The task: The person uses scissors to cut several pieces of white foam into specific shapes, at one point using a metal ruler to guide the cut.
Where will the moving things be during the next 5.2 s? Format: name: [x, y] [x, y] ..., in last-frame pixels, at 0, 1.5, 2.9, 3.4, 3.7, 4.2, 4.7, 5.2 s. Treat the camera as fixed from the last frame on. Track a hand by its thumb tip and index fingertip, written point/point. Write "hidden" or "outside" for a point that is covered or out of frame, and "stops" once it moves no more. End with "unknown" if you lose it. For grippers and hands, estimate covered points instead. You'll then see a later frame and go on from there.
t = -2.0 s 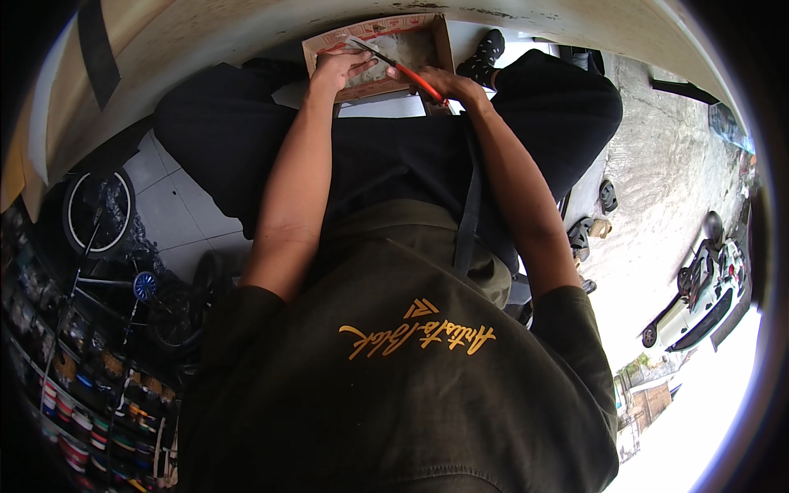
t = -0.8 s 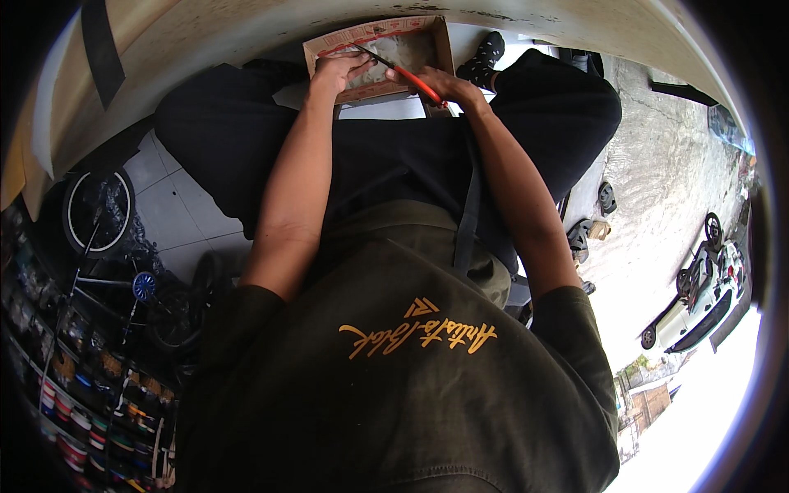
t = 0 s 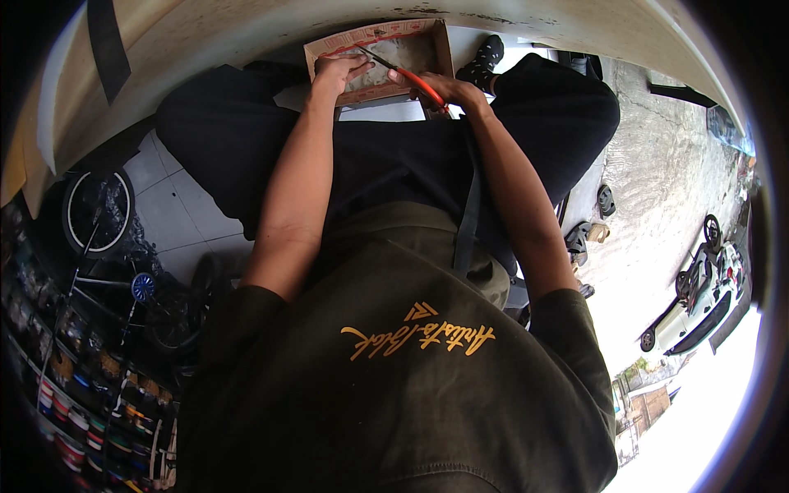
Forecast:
orange-handled scissors: [399, 70] [435, 71] [406, 73] [374, 126] [330, 82] [274, 49] [225, 25] outside
long white foam strip: [48, 92] [48, 92] [48, 92] [113, 2] [110, 32] [123, 40] [113, 47] [79, 73]
cardboard box of foam scraps: [380, 62] [378, 62] [326, 75] stops
left hand: [362, 56]/[361, 51] [348, 75]/[348, 74] [61, 167]/[27, 151] [71, 179]/[56, 146] [131, 174]/[116, 159] [82, 188]/[85, 157] [108, 164]/[65, 149] [83, 262]/[71, 192]
right hand: [392, 77]/[418, 98] [416, 68]/[448, 102] [407, 83]/[434, 84] [354, 170]/[384, 161] [286, 148]/[328, 160] [224, 105]/[251, 106] [176, 84]/[208, 108] [165, 54]/[185, 73]

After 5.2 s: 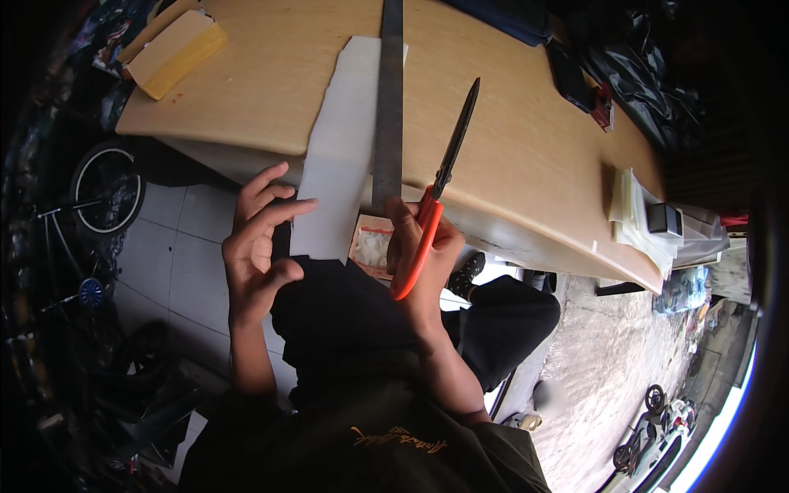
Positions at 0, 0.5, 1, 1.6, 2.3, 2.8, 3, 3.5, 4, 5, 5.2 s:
orange-handled scissors: [436, 195] [443, 207] [455, 210] [485, 209] [469, 220] [483, 313] [464, 335] [457, 335] [458, 321] stops
metal ruler: [391, 84] [399, 93] [413, 107] [433, 115] [425, 121] [424, 141] [429, 149] [432, 159] stops
long white foam strip: [343, 142] [378, 145] [391, 151] [409, 160] [406, 156] [401, 169] [404, 172] [404, 181] [400, 182] stops
left hand: [307, 253]/[308, 205] [373, 224]/[370, 201] [390, 220]/[391, 207] [403, 226]/[401, 209] [407, 215]/[404, 203] [440, 228]/[418, 200] [442, 228]/[431, 212] [448, 236]/[437, 214] stops
right hand: [398, 201]/[392, 217] [405, 217]/[406, 241] [421, 232]/[430, 257] [447, 233]/[449, 253] [443, 240]/[439, 252] [481, 345]/[451, 339] [461, 369]/[438, 352] [456, 362]/[440, 361] [452, 349]/[440, 357] [449, 348]/[441, 362] [450, 349]/[441, 364]

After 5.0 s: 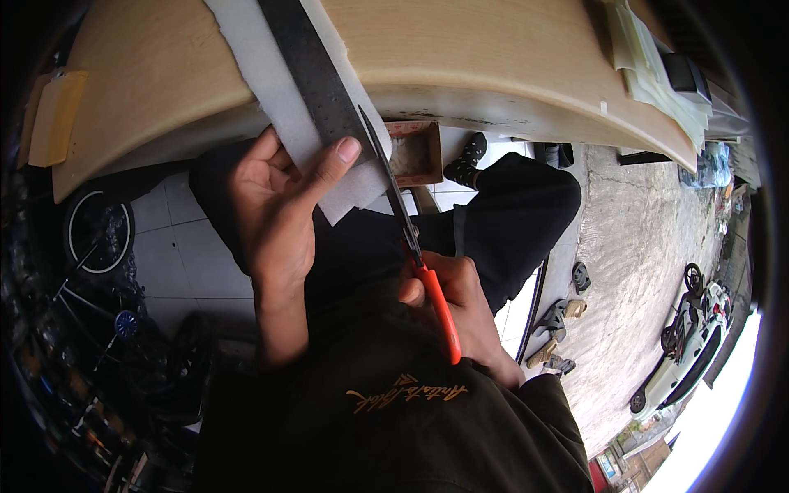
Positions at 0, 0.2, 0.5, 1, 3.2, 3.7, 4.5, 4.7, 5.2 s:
orange-handled scissors: [414, 246] [413, 246] [404, 233] [407, 234] [401, 237] [395, 229] [385, 224] stops
metal ruler: [304, 55] [302, 57] [302, 59] [303, 63] [300, 64] [303, 83] [300, 92] [301, 94] [298, 76]
long white foam strip: [311, 92] [309, 94] [310, 96] [311, 99] [300, 108] [302, 122] [297, 127] [298, 129] [300, 118]
right hand: [396, 295]/[416, 298] [397, 297]/[419, 300] [424, 310]/[419, 282] [395, 293]/[413, 282] [391, 300]/[406, 288] [369, 271]/[397, 285] [362, 267]/[394, 279] [357, 263]/[398, 276] [360, 255]/[391, 277]

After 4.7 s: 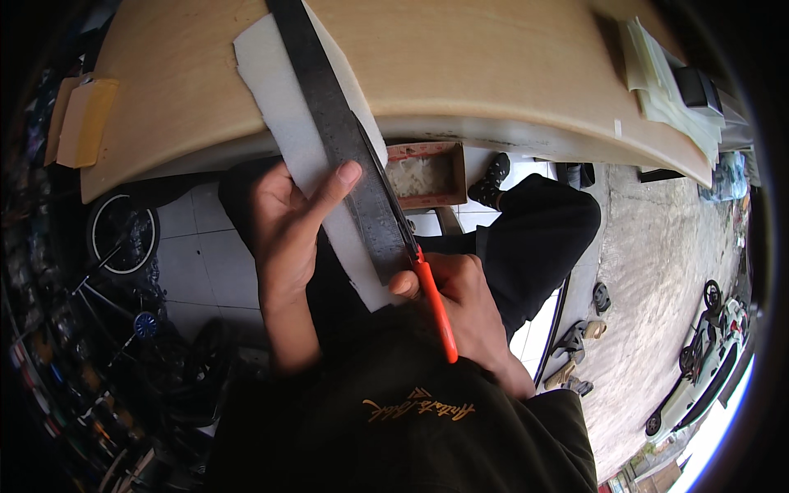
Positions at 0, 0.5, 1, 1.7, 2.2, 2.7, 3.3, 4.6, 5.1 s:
orange-handled scissors: [412, 243] [414, 242] [415, 235] [425, 260] [434, 263] [438, 277] [428, 248] [420, 247] [422, 246]
metal ruler: [333, 121] [329, 102] [311, 73] [337, 117] [347, 124] [349, 127] [348, 132] [357, 140] [358, 142]
long white foam strip: [330, 154] [331, 142] [323, 130] [339, 142] [349, 154] [352, 156] [352, 160] [356, 175] [357, 177]
left hand: [349, 164]/[348, 151] [243, 103]/[248, 114] [258, 26]/outside [229, 167]/[249, 165] [367, 166]/[363, 155] [371, 172]/[366, 161] [375, 179]/[368, 164] [370, 184]/[367, 168] [370, 174]/[365, 160]
right hand: [383, 282]/[420, 295] [386, 274]/[414, 296] [396, 269]/[406, 291] [403, 294]/[414, 318] [409, 305]/[437, 319] [424, 332]/[437, 312] [403, 294]/[438, 301] [394, 285]/[427, 298] [409, 297]/[436, 300]

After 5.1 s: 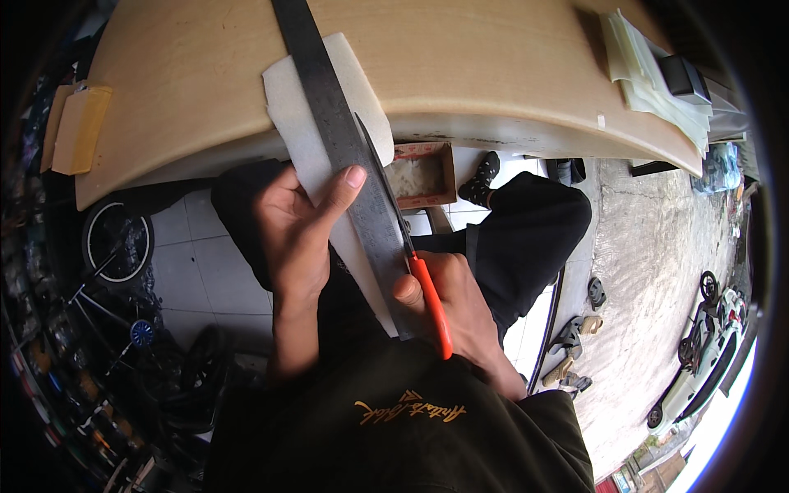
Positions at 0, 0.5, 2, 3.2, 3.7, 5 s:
orange-handled scissors: [408, 242] [407, 246] [405, 245] [399, 244] [393, 254] [404, 273]
metal ruler: [343, 142] [342, 150] [347, 158] [347, 168] [343, 183] [346, 189]
long white foam strip: [343, 176] [341, 187] [346, 204] [344, 225] [339, 238] [348, 243]
left hand: [355, 172]/[350, 160] [353, 175]/[349, 160] [359, 198]/[357, 185] [358, 201]/[329, 144] [355, 218]/[330, 151] [361, 231]/[334, 154]
right hand: [395, 290]/[425, 296] [381, 283]/[421, 303] [375, 284]/[417, 298] [367, 287]/[412, 296] [367, 313]/[414, 307] [392, 340]/[421, 315]

